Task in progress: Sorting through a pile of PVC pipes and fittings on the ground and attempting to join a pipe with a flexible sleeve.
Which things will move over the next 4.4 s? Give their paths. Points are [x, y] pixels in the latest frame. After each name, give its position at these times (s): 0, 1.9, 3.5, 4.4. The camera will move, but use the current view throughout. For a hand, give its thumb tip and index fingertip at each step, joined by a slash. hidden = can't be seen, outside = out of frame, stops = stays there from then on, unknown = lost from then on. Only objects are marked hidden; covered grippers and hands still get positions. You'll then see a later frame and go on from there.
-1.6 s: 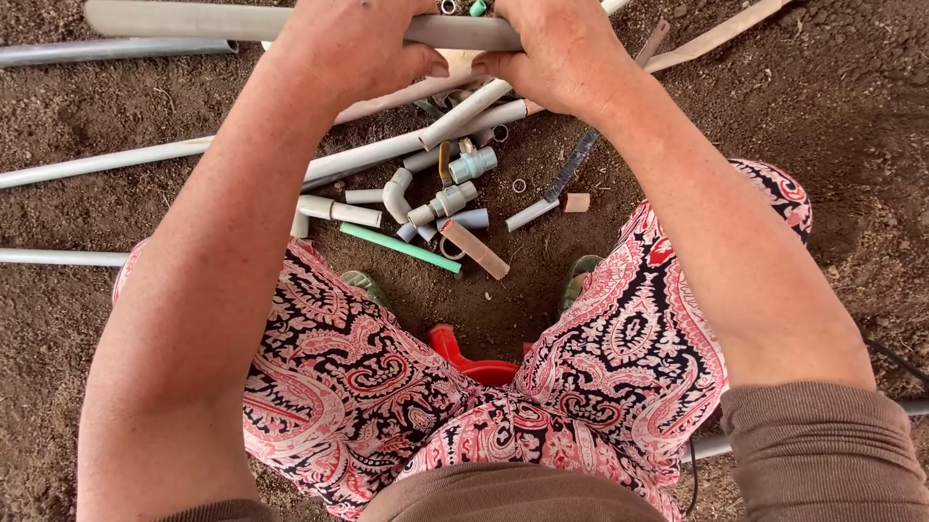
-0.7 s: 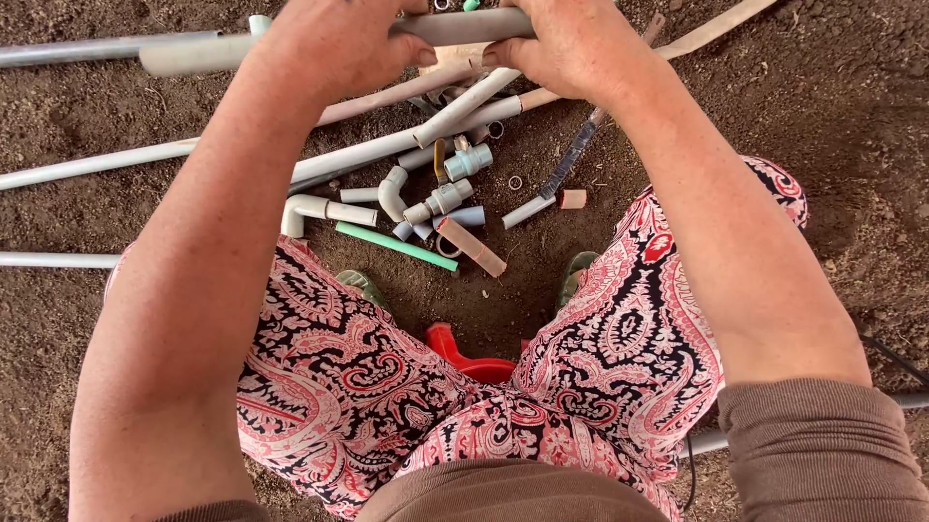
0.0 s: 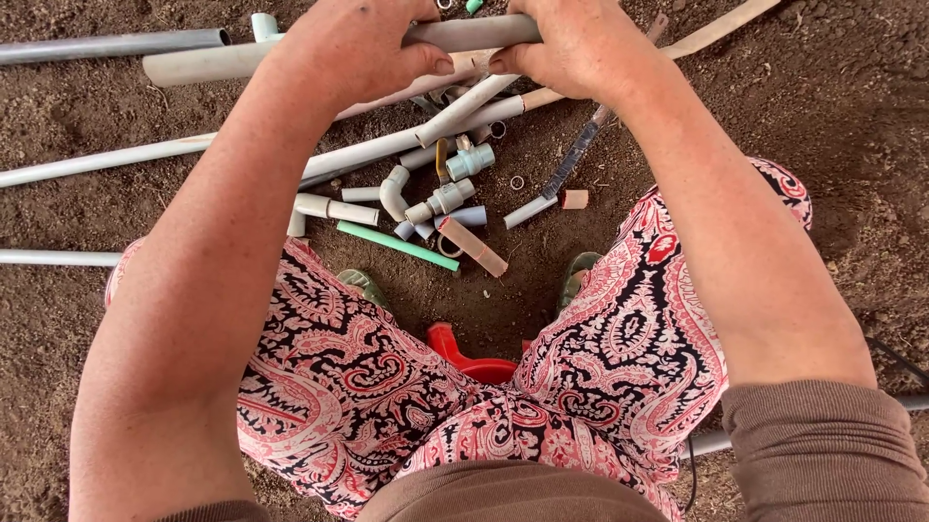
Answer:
short grey PVC pipe: [348, 49] [413, 170] stops
long white pipe with bent tan hose: [508, 107] [508, 107] [508, 107] [524, 86]
white pipe with straight tan end: [467, 106] [467, 106] [467, 106] [578, 17]
left hand: [448, 69]/[413, 53] [419, 23]/[410, 2] [353, 51]/outside [440, 148]/[426, 124]
right hand: [493, 71]/[522, 50] [467, 186]/[477, 159] unknown

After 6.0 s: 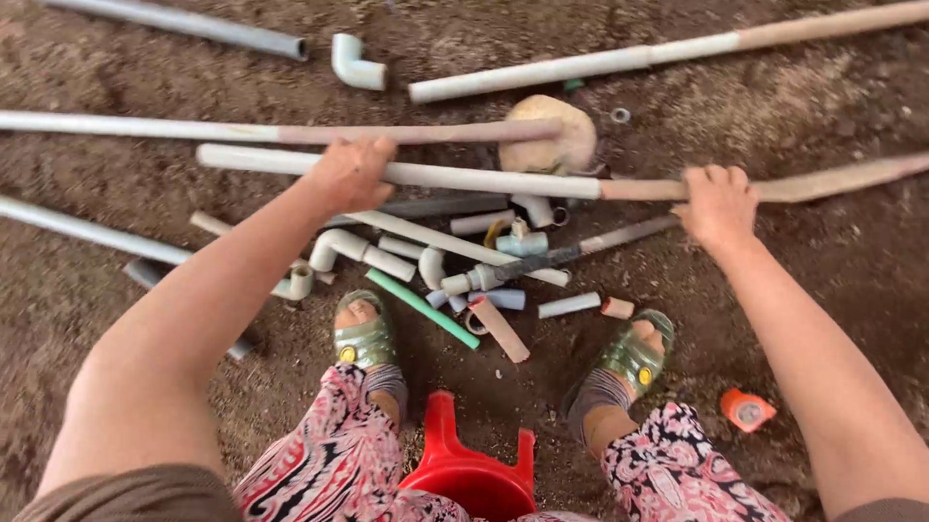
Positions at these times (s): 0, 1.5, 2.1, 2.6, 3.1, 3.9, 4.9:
long white pipe with bent tan hose: [588, 187] [469, 158] [542, 156] stops
left hand: [387, 189]/[383, 162] [371, 192]/[361, 155] [257, 437]/[269, 425] outside unknown
right hand: [675, 210]/[684, 189] [583, 206]/[590, 170] [596, 418]/[548, 340] unknown

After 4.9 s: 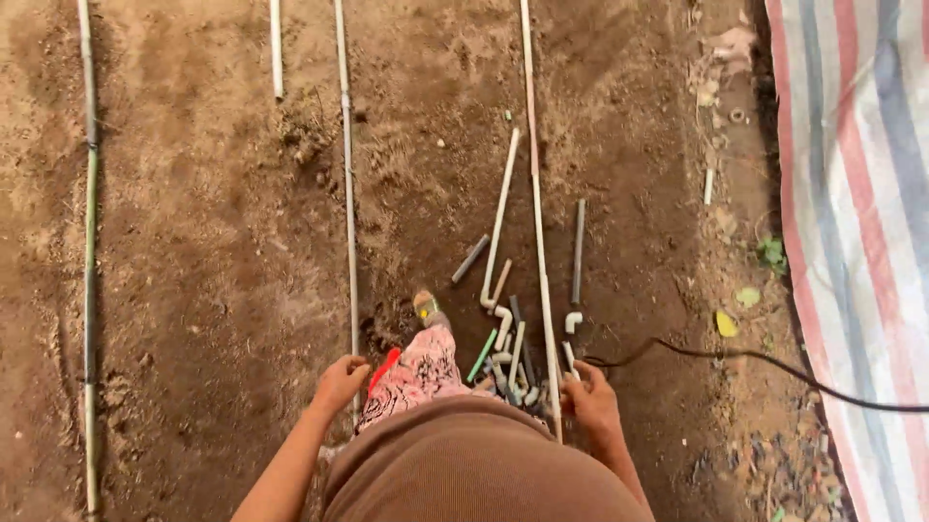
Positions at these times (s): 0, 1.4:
left hand: [369, 363]/[368, 361] [339, 301]/[339, 303]
right hand: [570, 373]/[573, 363] [764, 245]/[770, 252]

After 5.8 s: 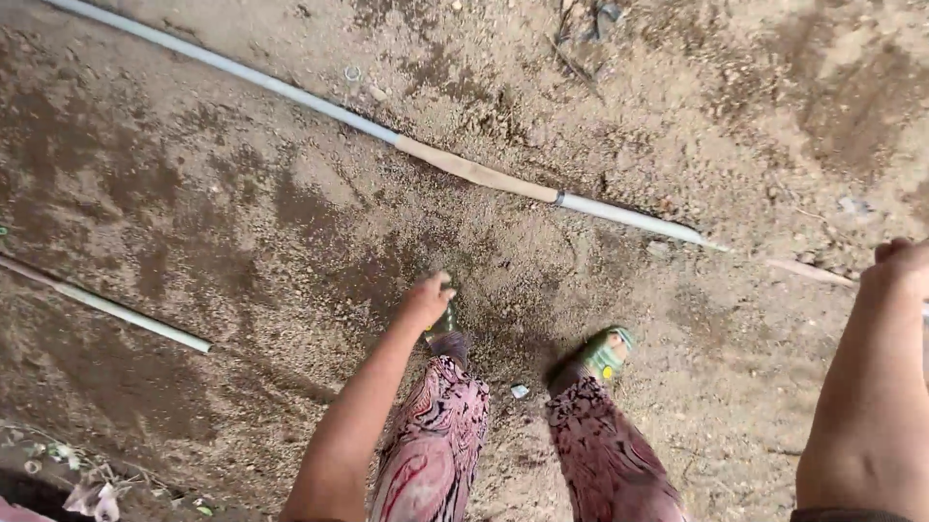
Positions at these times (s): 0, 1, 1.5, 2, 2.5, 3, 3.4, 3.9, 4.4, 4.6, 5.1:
long blue-grey PVC pipe: [218, 61] [326, 117] [304, 124] [314, 113] [309, 102] [328, 106] [381, 151] [373, 149] [364, 147] stops
pale blue pipe with tan flexible sleeve: [486, 177] [474, 169] [454, 179] [455, 163] [463, 159] [527, 171] [522, 183] [535, 192] [526, 188] [530, 196] [514, 166]
left hand: [452, 294]/[449, 281] [386, 161]/[376, 133] [382, 149]/[382, 140] [380, 125]/[379, 126] [375, 115]/[380, 115] [380, 119]/[383, 113] [400, 173]/[405, 128] [428, 176]/[437, 142] [457, 183]/[463, 148] [455, 178]/[459, 154] [441, 145]/[442, 124]

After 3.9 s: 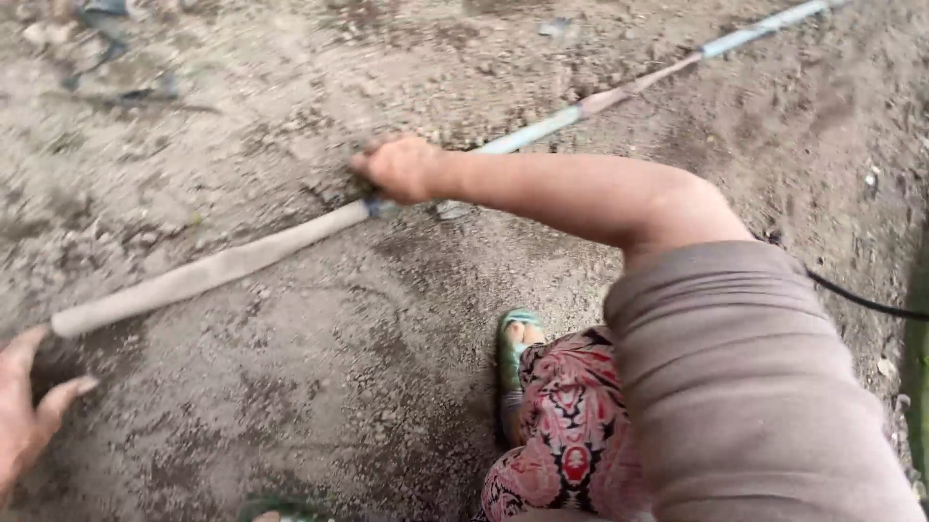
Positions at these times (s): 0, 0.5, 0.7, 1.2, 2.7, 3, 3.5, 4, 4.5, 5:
pale blue pipe with tan flexible sleeve: [225, 265] [229, 272] [236, 276] [162, 260] [22, 322] outside outside outside outside [102, 297]
left hand: [94, 381]/[50, 329] [130, 352]/[91, 303] [108, 351]/[78, 316] [15, 331]/outside [203, 275]/[180, 267] [187, 283]/[166, 240] [181, 301]/[137, 306] [167, 305]/[128, 308] [144, 300]/[90, 297] outside
right hand: [383, 192]/[373, 178] [376, 229]/[366, 219] [390, 220]/[377, 215] [353, 213]/[330, 204] [312, 228]/[299, 214] [284, 222]/[272, 211] [314, 262]/[290, 241] [296, 269]/[274, 238] [275, 275]/[262, 240] [322, 238]/[311, 224]

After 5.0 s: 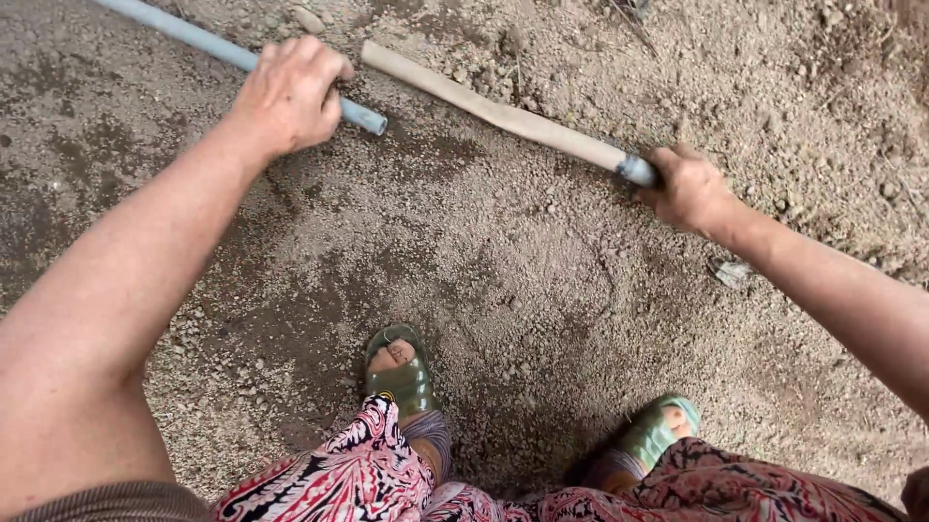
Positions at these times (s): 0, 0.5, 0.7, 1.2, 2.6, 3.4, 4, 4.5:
long blue-grey PVC pipe: [218, 46] [234, 36] [240, 22] [337, 53] [339, 57] [336, 70] [327, 61] [325, 64]
pale blue pipe with tan flexible sleeve: [496, 113] [472, 121] [486, 101] [508, 115] [498, 132] [469, 127] [452, 121] [448, 119]
left hand: [340, 98]/[343, 87] [357, 113]/[358, 95] [358, 91]/[357, 69] [354, 77]/[353, 49] [350, 83]/[352, 52] [357, 102]/[357, 76] [364, 89]/[358, 74] [363, 93]/[361, 78]
right hand: [639, 200]/[639, 182] [526, 160]/[505, 124] [552, 152]/[525, 112] [578, 174]/[555, 137] [538, 171]/[523, 124] [443, 134]/[428, 88] [429, 125]/[426, 80] [424, 128]/[424, 87]

